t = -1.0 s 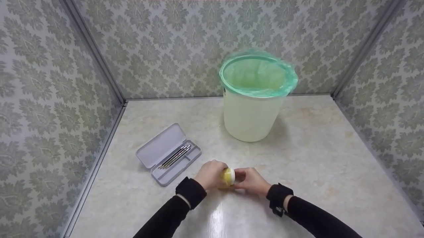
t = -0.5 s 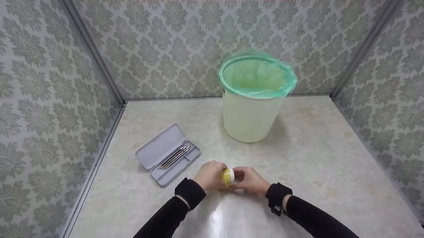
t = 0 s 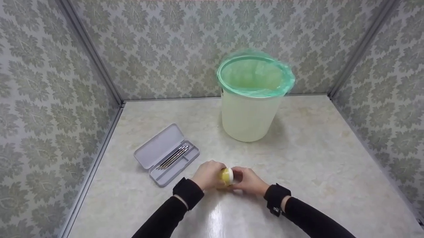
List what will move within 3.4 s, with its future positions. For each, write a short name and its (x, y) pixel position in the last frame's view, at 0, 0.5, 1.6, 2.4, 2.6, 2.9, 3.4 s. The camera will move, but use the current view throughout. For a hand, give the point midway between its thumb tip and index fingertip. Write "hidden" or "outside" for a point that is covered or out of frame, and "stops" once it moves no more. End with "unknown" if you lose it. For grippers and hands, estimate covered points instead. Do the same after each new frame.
yellow and white pencil sharpener: (226, 176) (226, 176) (227, 176) (272, 148) (286, 141) (297, 137) (303, 135)
left hand: (223, 177) (222, 179) (223, 174) (206, 165) (202, 162) (195, 155) (193, 145)
right hand: (223, 180) (223, 180) (222, 178) (270, 152) (284, 145) (294, 141) (301, 139)

